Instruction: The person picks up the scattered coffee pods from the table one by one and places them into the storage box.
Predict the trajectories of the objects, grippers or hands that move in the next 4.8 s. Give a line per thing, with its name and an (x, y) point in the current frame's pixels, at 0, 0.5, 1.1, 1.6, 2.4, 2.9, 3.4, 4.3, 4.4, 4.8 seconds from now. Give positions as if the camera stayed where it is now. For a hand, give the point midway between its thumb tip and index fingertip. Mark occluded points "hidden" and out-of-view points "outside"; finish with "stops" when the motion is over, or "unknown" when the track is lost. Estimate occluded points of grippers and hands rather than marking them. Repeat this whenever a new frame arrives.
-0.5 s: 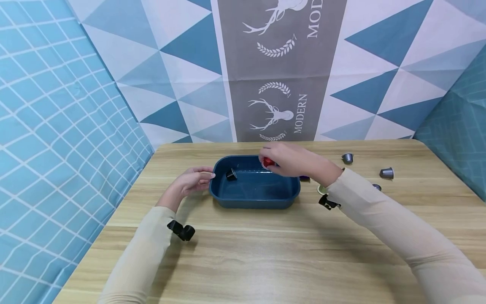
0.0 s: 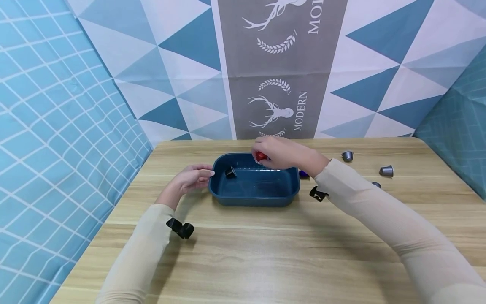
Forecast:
red coffee pod: (261, 156) (255, 155) (249, 156) (243, 159) (239, 166) (239, 170) (239, 173) stops
right hand: (254, 161) (249, 159) (243, 160) (237, 162) (234, 170) (234, 171) (234, 175) (234, 171) stops

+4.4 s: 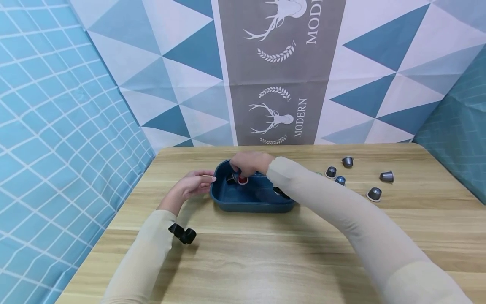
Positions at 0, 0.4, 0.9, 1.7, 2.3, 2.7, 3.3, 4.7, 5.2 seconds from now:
right hand: (235, 175) (235, 175) (244, 177) (259, 179) (268, 182) (276, 185) (295, 184) (316, 190) (318, 194)

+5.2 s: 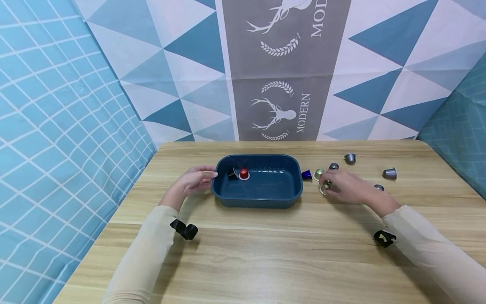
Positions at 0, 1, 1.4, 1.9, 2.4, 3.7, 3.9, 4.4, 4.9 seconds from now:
green coffee pod: (325, 187) (325, 187) (326, 184) (326, 181) (323, 179) (313, 169) (312, 168) (305, 166) (295, 164)
right hand: (320, 191) (320, 192) (319, 189) (320, 185) (317, 182) (306, 173) (305, 172) (297, 171) (287, 169)

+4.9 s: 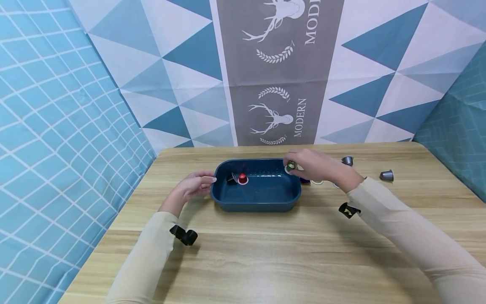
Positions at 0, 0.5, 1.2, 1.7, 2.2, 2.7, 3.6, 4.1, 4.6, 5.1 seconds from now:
green coffee pod: (291, 167) (283, 165) (273, 165) (265, 165) (258, 164) (252, 165) (250, 170) (252, 176) (253, 178) (253, 181)
right hand: (284, 172) (277, 171) (265, 171) (257, 170) (250, 169) (245, 169) (244, 172) (246, 177) stops

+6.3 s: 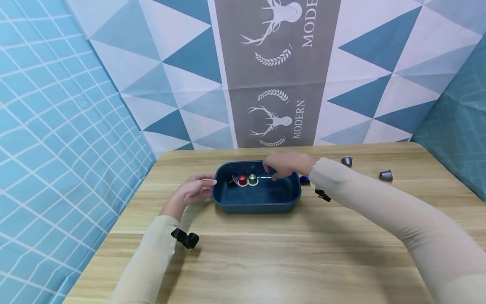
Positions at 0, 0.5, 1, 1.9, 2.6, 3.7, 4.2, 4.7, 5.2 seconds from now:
right hand: (268, 177) (273, 178) (282, 176) (308, 174) (324, 175) (331, 184) (332, 185) (330, 185) (329, 182)

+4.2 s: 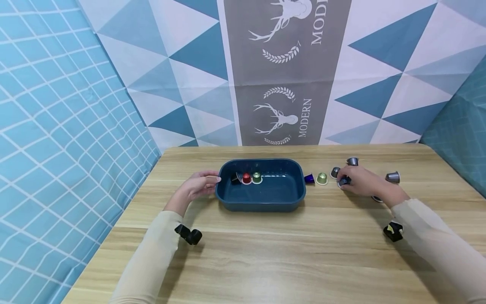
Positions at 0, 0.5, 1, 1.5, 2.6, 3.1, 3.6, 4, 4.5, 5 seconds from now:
metallic blue coffee pod: (344, 181) (343, 180) (341, 178) (339, 178) (327, 173) (320, 170) (315, 168) (310, 167) (302, 165) (294, 165)
right hand: (338, 186) (336, 185) (335, 182) (333, 180) (321, 177) (315, 173) (309, 171) (304, 170) (296, 169) (287, 168)

